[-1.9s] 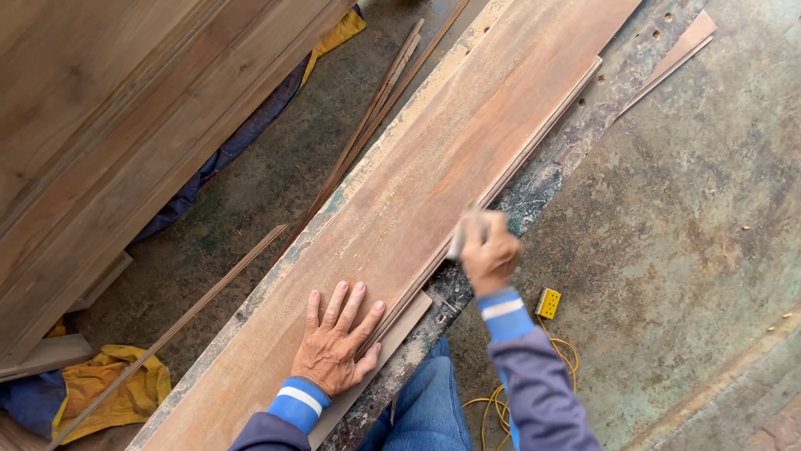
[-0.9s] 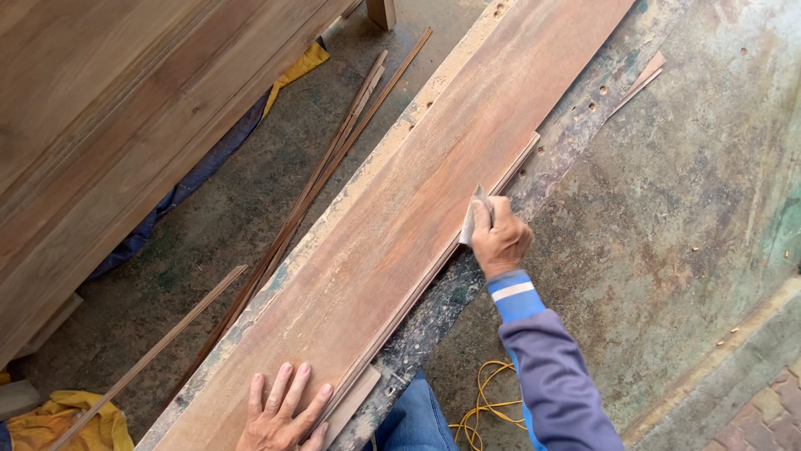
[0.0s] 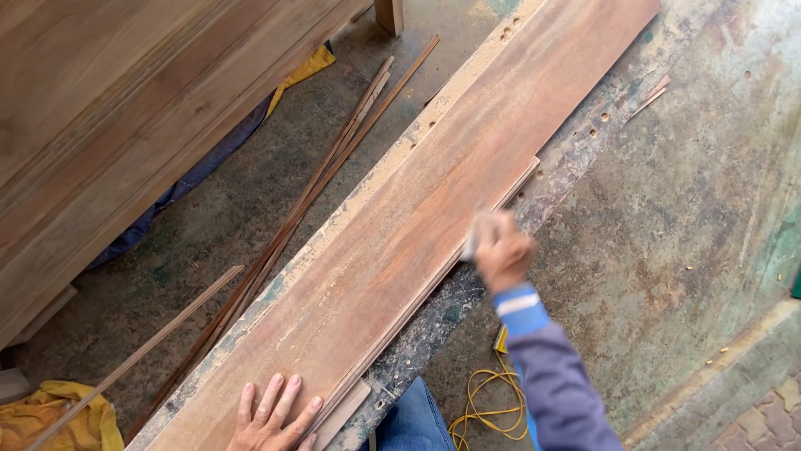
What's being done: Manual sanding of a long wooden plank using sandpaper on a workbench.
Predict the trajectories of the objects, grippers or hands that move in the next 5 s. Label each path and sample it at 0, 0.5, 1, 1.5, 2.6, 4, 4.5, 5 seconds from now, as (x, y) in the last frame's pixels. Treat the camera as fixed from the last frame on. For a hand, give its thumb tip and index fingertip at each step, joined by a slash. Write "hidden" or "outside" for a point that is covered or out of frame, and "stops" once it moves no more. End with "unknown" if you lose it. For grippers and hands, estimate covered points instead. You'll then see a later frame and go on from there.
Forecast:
folded grey-white sandpaper: (476, 238) (411, 315) (371, 370) (353, 392) (336, 409) (336, 409) (349, 402) (412, 321)
left hand: (316, 436)/(318, 399) (311, 430)/(318, 390) (302, 445)/(308, 404) outside/(306, 412) outside/(293, 417) outside/(303, 421) outside/(306, 406) (308, 450)/(316, 405)
right hand: (479, 220)/(484, 224) (422, 297)/(426, 292) (366, 361)/(378, 364) (350, 383)/(367, 382) (342, 390)/(351, 398) (350, 385)/(353, 392) (365, 368)/(371, 378) (419, 300)/(424, 310)

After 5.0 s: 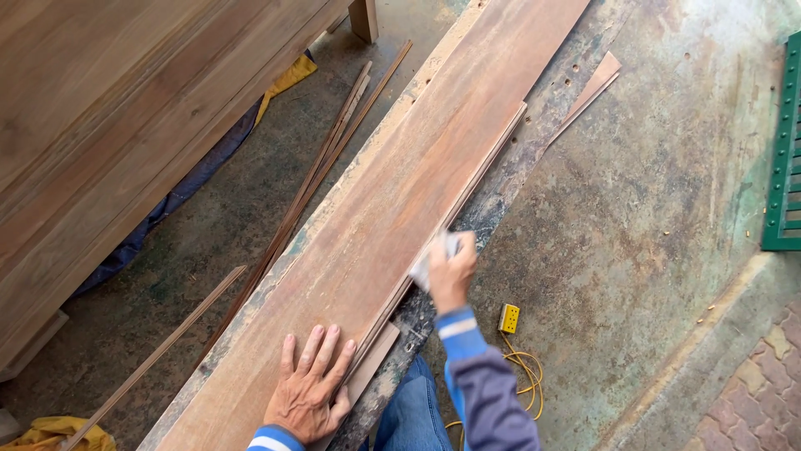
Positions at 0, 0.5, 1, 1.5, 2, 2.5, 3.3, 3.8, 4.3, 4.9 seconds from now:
folded grey-white sandpaper: (434, 259) (485, 188) (508, 160) (499, 180) (497, 187) (501, 175) (538, 139) (537, 126) (503, 182) (486, 213)
left hand: (345, 388)/(350, 339) (342, 379)/(347, 343) (344, 369)/(344, 351) (349, 371)/(347, 351) (350, 371)/(348, 350) (350, 375)/(346, 349) (349, 375)/(347, 348) (347, 371)/(346, 349) (349, 372)/(347, 345) (346, 385)/(357, 334)
right hand: (439, 238)/(445, 247) (486, 176)/(493, 182) (511, 142)/(516, 153) (505, 154)/(513, 161) (506, 155)/(516, 157) (511, 140)/(520, 150) (532, 126)/(544, 117) (538, 114)/(549, 114) (510, 154)/(521, 155) (491, 182)/(501, 189)

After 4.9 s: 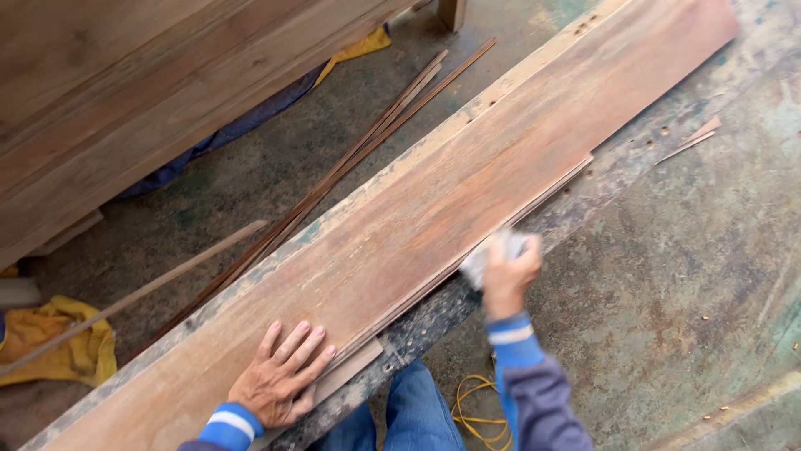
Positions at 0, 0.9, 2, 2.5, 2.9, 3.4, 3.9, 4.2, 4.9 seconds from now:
folded grey-white sandpaper: (491, 258) (356, 348) (369, 336) (324, 376) (336, 365) (363, 347) (441, 294) (441, 301) (426, 315)
left hand: (310, 390)/(332, 347) (285, 408)/(291, 373) (282, 413)/(287, 376) (283, 412)/(287, 375) (282, 411)/(286, 375) (281, 409)/(284, 373) (298, 402)/(285, 366) (301, 402)/(277, 374) (304, 403)/(276, 378)
right hand: (504, 229)/(513, 238) (364, 332)/(375, 337) (372, 325)/(377, 332) (344, 348)/(349, 356) (356, 337)/(361, 343) (375, 318)/(385, 321) (452, 295)/(435, 281) (443, 304)/(426, 294) (421, 326)/(401, 315)

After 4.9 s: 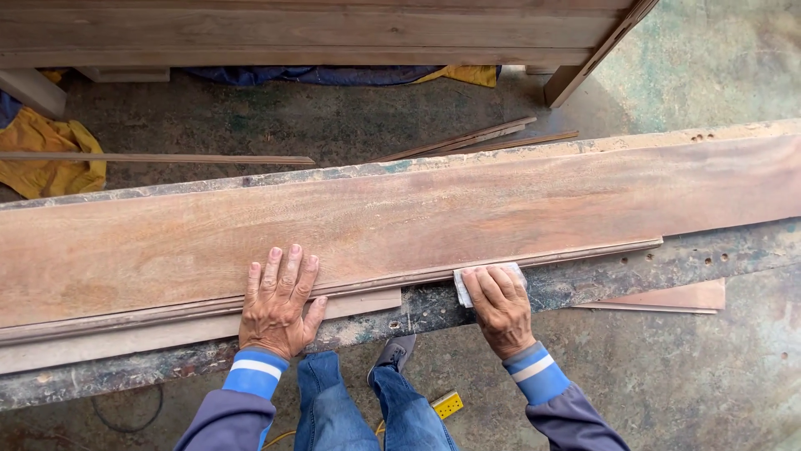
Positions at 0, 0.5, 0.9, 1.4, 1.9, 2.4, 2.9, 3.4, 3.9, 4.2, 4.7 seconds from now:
folded grey-white sandpaper: (483, 283) (496, 276) (465, 280) (508, 267) (540, 259) (496, 268) (451, 283) (438, 287) (467, 280) (479, 281) (498, 278)
right hand: (468, 292)/(462, 269) (476, 286)/(467, 266) (467, 286)/(458, 267) (506, 275)/(502, 257) (533, 267)/(530, 250) (488, 274)/(484, 258) (450, 293)/(441, 271) (433, 293)/(429, 274) (468, 285)/(461, 268) (479, 282)/(475, 264) (492, 281)/(490, 263)

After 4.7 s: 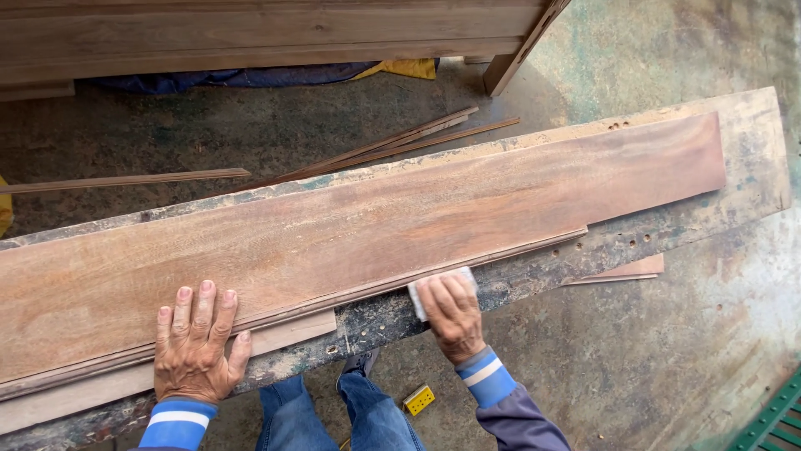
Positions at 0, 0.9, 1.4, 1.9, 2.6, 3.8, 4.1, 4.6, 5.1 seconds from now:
folded grey-white sandpaper: (439, 291) (500, 269) (504, 262) (456, 271) (380, 310) (286, 341) (289, 330) (269, 340) (327, 314)
left hand: (246, 335)/(231, 294) (251, 331)/(236, 290) (249, 327)/(235, 287) (246, 325)/(232, 284) (252, 332)/(236, 291) (195, 355)/(187, 291) (185, 352)/(176, 284) stops
right hand: (436, 293)/(429, 277) (494, 274)/(485, 257) (504, 264)/(498, 247) (454, 278)/(444, 259) (370, 317)/(353, 302) (295, 346)/(279, 327) (299, 330)/(294, 307) (275, 344)/(263, 323) (326, 322)/(315, 302)

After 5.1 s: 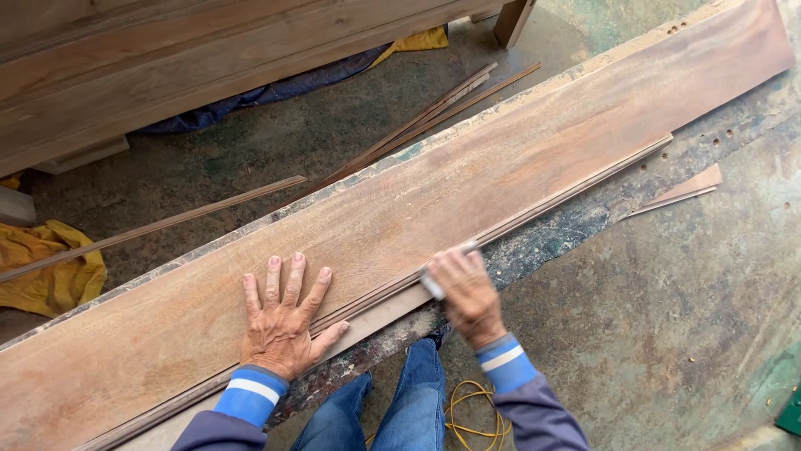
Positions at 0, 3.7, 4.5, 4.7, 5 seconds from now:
folded grey-white sandpaper: (448, 269) (558, 198) (463, 249) (530, 215) (448, 260)
right hand: (447, 278)/(437, 261) (556, 205)/(554, 182) (466, 265)/(449, 246) (514, 237)/(501, 219) (456, 274)/(440, 253)

